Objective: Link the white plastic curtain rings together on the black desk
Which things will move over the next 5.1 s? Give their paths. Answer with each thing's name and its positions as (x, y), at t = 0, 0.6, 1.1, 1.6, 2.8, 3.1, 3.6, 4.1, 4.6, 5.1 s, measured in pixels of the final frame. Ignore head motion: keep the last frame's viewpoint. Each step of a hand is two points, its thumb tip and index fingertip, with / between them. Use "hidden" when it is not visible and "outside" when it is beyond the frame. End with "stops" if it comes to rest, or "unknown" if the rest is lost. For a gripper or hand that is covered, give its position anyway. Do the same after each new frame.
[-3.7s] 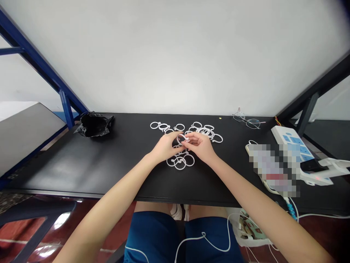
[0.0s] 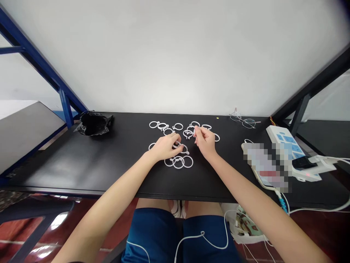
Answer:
white plastic curtain ring: (188, 134) (188, 134) (184, 136) (182, 136) (183, 138) (183, 138) (183, 137) (183, 136) (182, 141) (182, 142)
left hand: (183, 146)/(180, 144) (179, 141)/(179, 142) (177, 138)/(180, 136) (184, 143)/(185, 130) (185, 141)/(187, 136) (185, 141)/(187, 137) (184, 141)/(186, 137) (182, 140)/(185, 135) (183, 145)/(185, 139) (184, 146)/(184, 142)
right hand: (196, 127)/(195, 138) (186, 137)/(186, 137) (183, 139)/(186, 138) (188, 131)/(189, 132) (186, 135)/(186, 136) (186, 135)/(187, 137) (185, 135)/(186, 136) (188, 130)/(188, 133) (187, 141)/(184, 138) (186, 142)/(184, 138)

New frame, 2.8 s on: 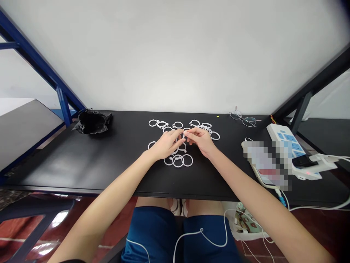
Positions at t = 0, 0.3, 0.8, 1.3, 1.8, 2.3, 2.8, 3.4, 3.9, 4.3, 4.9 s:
left hand: (185, 140)/(186, 135) (184, 140)/(186, 135) (184, 140)/(186, 135) (181, 138)/(184, 133) (183, 144)/(184, 137) (183, 145)/(183, 140) (182, 142)/(184, 140) (180, 137)/(182, 135) (181, 138)/(187, 128) (181, 136)/(185, 124) (186, 141)/(184, 142)
right hand: (185, 133)/(186, 134) (185, 133)/(186, 135) (185, 133)/(185, 135) (188, 128)/(187, 131) (187, 140)/(184, 136) (186, 141)/(184, 136) (184, 142)/(183, 137) (186, 139)/(185, 137) (183, 135)/(182, 134) (183, 135)/(183, 134) (185, 135)/(190, 147)

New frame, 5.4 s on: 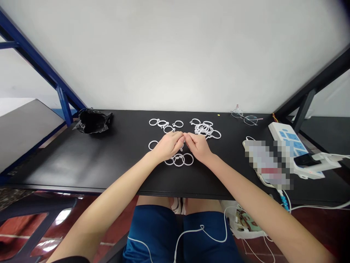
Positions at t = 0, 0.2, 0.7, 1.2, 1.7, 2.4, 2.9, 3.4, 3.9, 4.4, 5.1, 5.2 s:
white plastic curtain ring: (183, 137) (183, 137) (179, 139) (179, 140) (179, 140) (178, 141) (178, 141) (178, 142) (177, 143) (177, 140) (179, 144) (179, 144)
left hand: (184, 138)/(181, 145) (184, 138)/(181, 146) (177, 134)/(178, 141) (176, 134)/(177, 141) (177, 136)/(176, 144) (176, 134)/(176, 143) (176, 135)/(175, 144) (175, 135)/(173, 145) (175, 135)/(172, 145) (174, 133)/(171, 142) (182, 137)/(174, 140) (181, 135)/(174, 139)
right hand: (185, 135)/(190, 146) (185, 135)/(189, 146) (180, 140)/(184, 147) (179, 140)/(180, 143) (180, 139)/(181, 145) (180, 138)/(181, 144) (180, 139)/(181, 146) (179, 140)/(181, 147) (179, 140)/(181, 147) (188, 131)/(186, 132) (197, 130)/(195, 124) (197, 130)/(194, 124)

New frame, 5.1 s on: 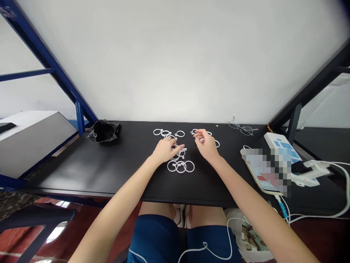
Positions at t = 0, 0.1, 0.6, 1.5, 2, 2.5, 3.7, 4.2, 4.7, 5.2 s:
white plastic curtain ring: (172, 139) (172, 139) (172, 139) (172, 141) (171, 144) (171, 138) (172, 141) (172, 142) (172, 143) (178, 147)
left hand: (183, 145)/(176, 148) (182, 143)/(176, 147) (169, 141)/(171, 142) (170, 144)/(169, 145) (171, 143)/(170, 144) (169, 139)/(167, 138) (175, 138)/(171, 137) (174, 138)/(171, 138) (176, 139)/(173, 139) (180, 146)/(181, 142)
right hand: (197, 139)/(195, 133) (197, 139)/(194, 133) (196, 140)/(193, 135) (192, 142)/(189, 138) (189, 144)/(187, 141) (189, 144)/(186, 142) unknown

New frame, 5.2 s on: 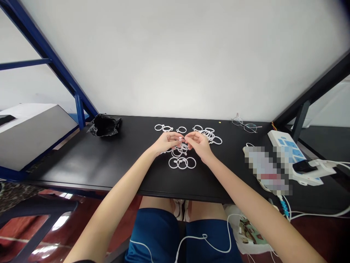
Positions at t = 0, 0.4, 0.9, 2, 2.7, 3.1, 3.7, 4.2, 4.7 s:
white plastic curtain ring: (180, 143) (182, 145) (181, 144) (183, 145) (185, 143) (185, 142) (182, 140) (182, 142) (177, 136)
left hand: (182, 142)/(183, 138) (185, 143)/(186, 141) (183, 141)/(184, 138) (184, 139)/(185, 139) (185, 138)/(187, 138) (185, 138)/(187, 139) (184, 138)/(186, 136) (186, 139)/(185, 138) (179, 131)/(177, 133)

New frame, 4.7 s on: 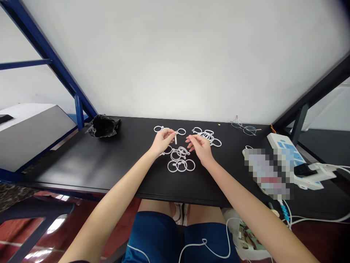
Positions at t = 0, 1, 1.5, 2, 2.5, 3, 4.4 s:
white plastic curtain ring: (176, 138) (171, 142) (170, 143) hidden hidden hidden hidden
white plastic curtain ring: (181, 131) (181, 131) (184, 136) (183, 141) (183, 140) (178, 135) (171, 135)
left hand: (178, 133)/(176, 135) (173, 137)/(173, 137) (180, 147)/(180, 139) (178, 147)/(178, 142) (175, 144)/(176, 145) (176, 133)/(177, 129) (169, 125)/(175, 130)
right hand: (189, 136)/(186, 139) (183, 139)/(180, 134) (184, 139)/(182, 137) (182, 143)/(182, 142) (183, 140)/(184, 142) (178, 134)/(179, 137) (184, 129)/(182, 134)

